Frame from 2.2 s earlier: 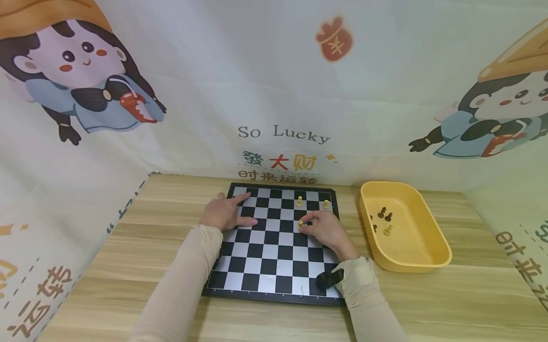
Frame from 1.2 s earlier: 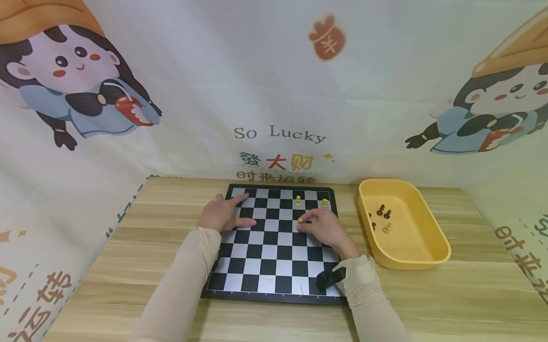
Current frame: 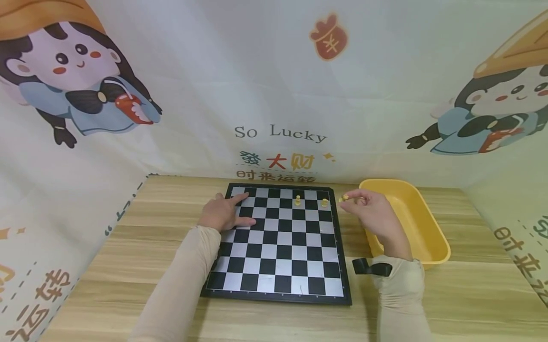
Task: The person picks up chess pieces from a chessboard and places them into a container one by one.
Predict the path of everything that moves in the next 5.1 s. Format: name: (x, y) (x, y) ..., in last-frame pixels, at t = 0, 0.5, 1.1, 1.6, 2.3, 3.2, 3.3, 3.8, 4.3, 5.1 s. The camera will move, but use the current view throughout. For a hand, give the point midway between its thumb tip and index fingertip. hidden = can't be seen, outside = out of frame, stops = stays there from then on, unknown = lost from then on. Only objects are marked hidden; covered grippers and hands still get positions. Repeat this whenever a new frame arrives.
small cream chess piece: (344, 198) (360, 197) (379, 197) (395, 199) (396, 207) (392, 215) (392, 215) (391, 216) (388, 224) (388, 224)
right hand: (330, 199) (345, 197) (363, 197) (376, 198) (377, 208) (376, 214) (375, 214) (374, 214) (374, 213) (364, 198)

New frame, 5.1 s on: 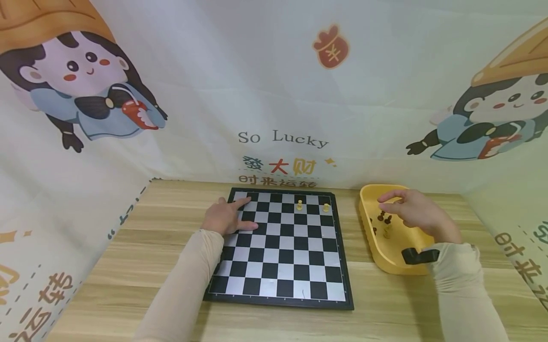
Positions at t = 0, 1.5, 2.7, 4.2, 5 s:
stubby cream chess piece: (326, 208) (326, 208) (327, 207) (323, 205) (335, 195)
right hand: (365, 202) (319, 194) (316, 203) (313, 205) (324, 195)

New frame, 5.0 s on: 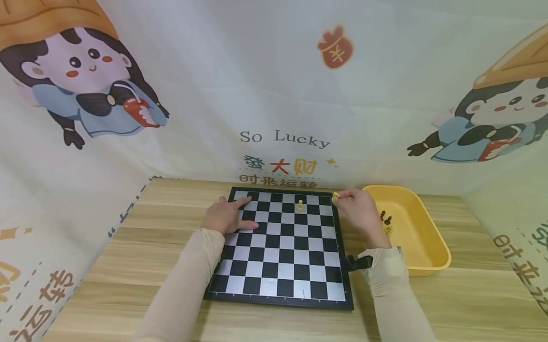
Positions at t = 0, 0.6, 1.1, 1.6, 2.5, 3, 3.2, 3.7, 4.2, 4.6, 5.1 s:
stubby cream chess piece: (336, 196) (361, 202) (379, 203) (400, 212) (401, 217) (403, 213) (404, 212) (399, 217) (398, 217) (397, 218) (400, 232)
right hand: (325, 196) (348, 201) (363, 203) (381, 211) (383, 215) (384, 213) (385, 212) (382, 218) stops

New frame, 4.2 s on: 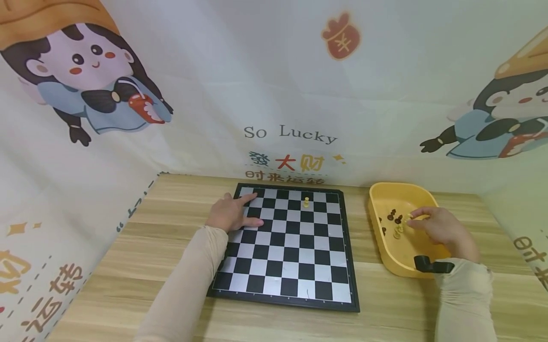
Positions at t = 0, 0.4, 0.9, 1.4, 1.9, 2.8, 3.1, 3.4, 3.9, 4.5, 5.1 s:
stubby cream chess piece: (408, 218) (408, 219) (411, 235) stops
right hand: (391, 217) (391, 219) (391, 221) (389, 216) (375, 206) (331, 195) (316, 190) (307, 183) (301, 185) (296, 190) (294, 199)

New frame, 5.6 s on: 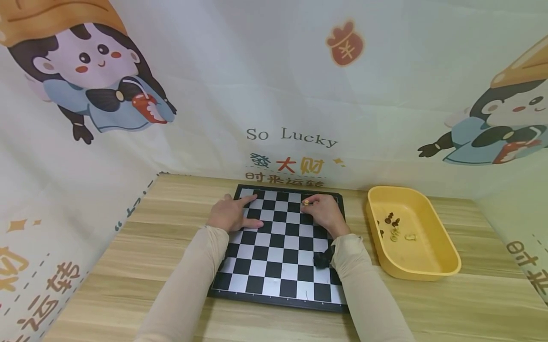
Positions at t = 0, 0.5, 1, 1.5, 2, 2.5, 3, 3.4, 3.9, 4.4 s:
tall cream chess piece: (306, 203) (306, 202) (305, 201) (307, 199) (315, 196) (328, 195) (343, 196) (361, 199) (381, 199) (409, 204)
right hand: (293, 204) (294, 203) (293, 204) (296, 203) (302, 200) (313, 198) (328, 202) (344, 207) (364, 204) (389, 206)

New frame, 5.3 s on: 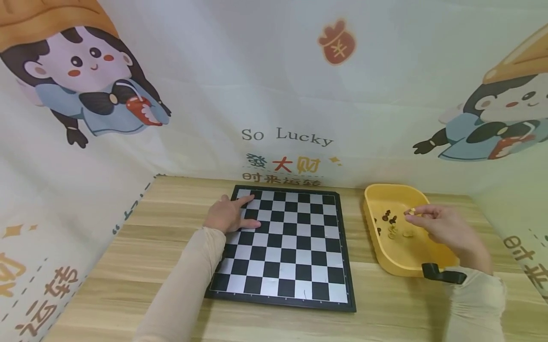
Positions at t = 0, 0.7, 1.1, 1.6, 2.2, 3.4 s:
tall cream chess piece: (411, 211) (401, 210) (393, 212) (386, 217) (385, 219) (383, 224)
right hand: (391, 215) (380, 211) (373, 212) (367, 219) (367, 220) (371, 212)

